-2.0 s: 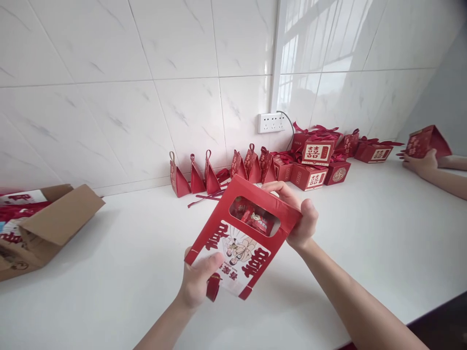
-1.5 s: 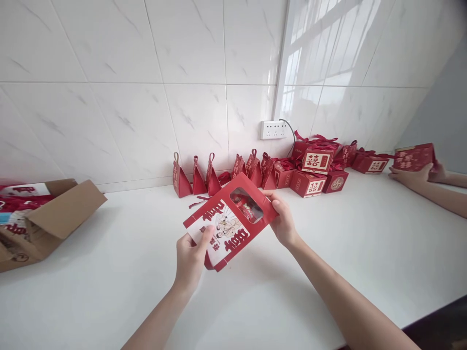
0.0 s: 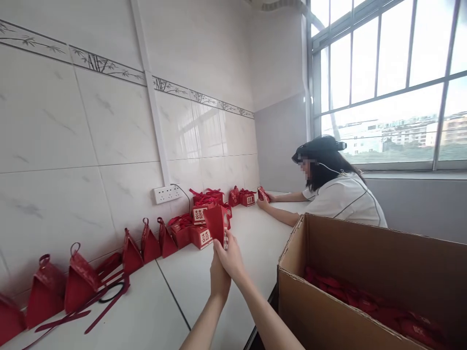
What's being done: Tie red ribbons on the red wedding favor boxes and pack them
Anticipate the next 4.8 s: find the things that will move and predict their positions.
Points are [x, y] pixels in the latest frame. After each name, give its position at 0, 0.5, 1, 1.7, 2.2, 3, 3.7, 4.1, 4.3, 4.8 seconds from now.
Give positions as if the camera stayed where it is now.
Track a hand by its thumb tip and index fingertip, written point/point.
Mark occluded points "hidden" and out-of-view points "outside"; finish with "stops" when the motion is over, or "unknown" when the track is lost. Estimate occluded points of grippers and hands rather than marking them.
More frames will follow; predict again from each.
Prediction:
red favor box with clear window: [217, 226] [230, 234] [232, 241] [54, 348] outside outside outside outside outside outside
left hand: [231, 248]/[229, 240] [247, 271]/[234, 247] [247, 283]/[232, 250] outside/[45, 345] outside outside outside outside outside outside
right hand: [217, 239]/[220, 229] [238, 251]/[234, 231] unknown

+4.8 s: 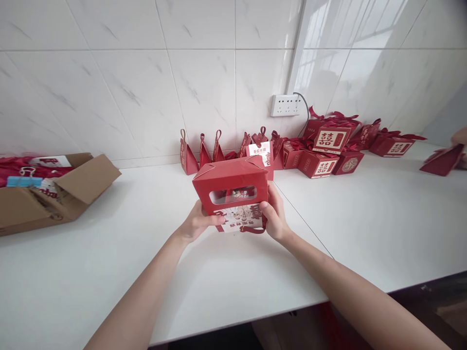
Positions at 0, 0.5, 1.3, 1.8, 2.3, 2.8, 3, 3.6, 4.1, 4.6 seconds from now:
red favor box with clear window: [233, 196] [233, 196] [233, 196] [233, 195] [230, 197] [238, 206] [232, 204] [226, 209] [226, 207] [222, 207]
left hand: [226, 218]/[234, 198] [226, 220]/[233, 197] [226, 220]/[233, 195] [226, 219]/[234, 195] [227, 220]/[232, 197] [229, 222]/[233, 203] [222, 212]/[229, 198] [200, 186]/[205, 180] [197, 187]/[203, 181] [193, 194]/[201, 183]
right hand: [263, 200]/[252, 186] [261, 200]/[252, 187] [261, 200]/[251, 187] [260, 200]/[251, 188] [259, 201]/[252, 187] [252, 200]/[248, 193] [247, 198]/[245, 189] [241, 197]/[236, 191] [240, 200]/[235, 192] [240, 206]/[235, 195]

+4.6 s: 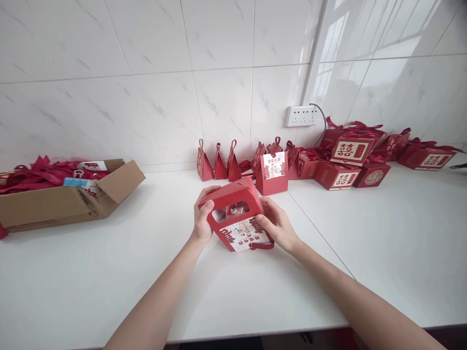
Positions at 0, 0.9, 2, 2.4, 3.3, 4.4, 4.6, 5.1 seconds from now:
red favor box with clear window: [238, 214] [241, 215] [233, 202] [245, 208] [257, 220] [266, 202] [264, 202] [256, 196]
left hand: [212, 200]/[219, 189] [211, 204]/[219, 190] [221, 211]/[215, 190] [230, 234]/[227, 199] [242, 211]/[240, 199] [244, 223]/[246, 213] [246, 223]/[247, 211] [243, 212]/[238, 205]
right hand: [256, 214]/[251, 203] [257, 215]/[253, 203] [251, 212]/[248, 210] [254, 211]/[250, 204] [269, 193]/[272, 182] [284, 191]/[278, 190] [283, 191]/[275, 190] [265, 198]/[268, 188]

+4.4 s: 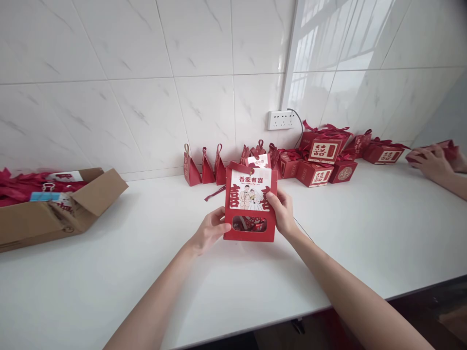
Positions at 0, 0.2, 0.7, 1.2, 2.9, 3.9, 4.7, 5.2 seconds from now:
red favor box with clear window: [250, 203] [249, 203] [240, 198] [231, 208] [239, 200] [246, 191] [243, 195] [221, 226]
left hand: [231, 225]/[233, 215] [233, 225]/[234, 214] [230, 215]/[225, 208] [217, 204]/[221, 200] [214, 205]/[220, 201] [228, 213]/[228, 209] [235, 222]/[240, 205] [192, 197]/[205, 197]
right hand: [266, 192]/[261, 192] [265, 192]/[258, 191] [250, 200]/[253, 190] [241, 221]/[239, 198] [256, 209]/[251, 200] [262, 204]/[257, 188] unknown

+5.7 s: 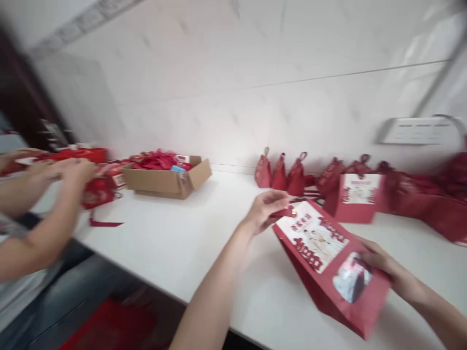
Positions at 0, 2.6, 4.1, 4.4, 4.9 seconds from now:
red favor box with clear window: [332, 262] [319, 175] stops
red favor box with white couple picture: [358, 197] [358, 197] [319, 244] [323, 245] [325, 250]
left hand: [293, 201]/[286, 198] [295, 217]/[294, 224] [315, 209]/[311, 213] [313, 208]/[310, 213] [315, 212]/[311, 219]
right hand: [357, 249]/[335, 235] [297, 186]/[290, 166] [322, 207]/[317, 213] [327, 215]/[320, 210] [329, 224]/[322, 218]

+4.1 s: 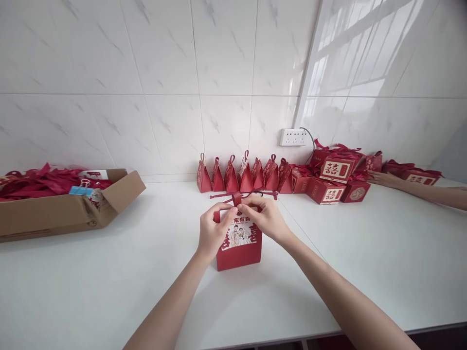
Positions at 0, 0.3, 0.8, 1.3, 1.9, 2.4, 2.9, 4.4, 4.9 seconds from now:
red favor box with white couple picture: [239, 238] [241, 238] [241, 243] [242, 245] [243, 246] stops
left hand: [235, 209]/[235, 212] [234, 208]/[234, 213] [235, 211]/[234, 218] [236, 211]/[236, 220] [239, 213]/[238, 222] [242, 214]/[242, 225] [242, 216]/[242, 224] [246, 219]/[243, 221] [247, 219]/[244, 223]
right hand: [239, 205]/[238, 212] [243, 211]/[238, 208] [244, 218]/[240, 215] [247, 219]/[242, 218] [247, 219]/[245, 221] [246, 219]/[250, 225] [250, 222]/[249, 225] [249, 212]/[247, 222] [248, 212]/[247, 222]

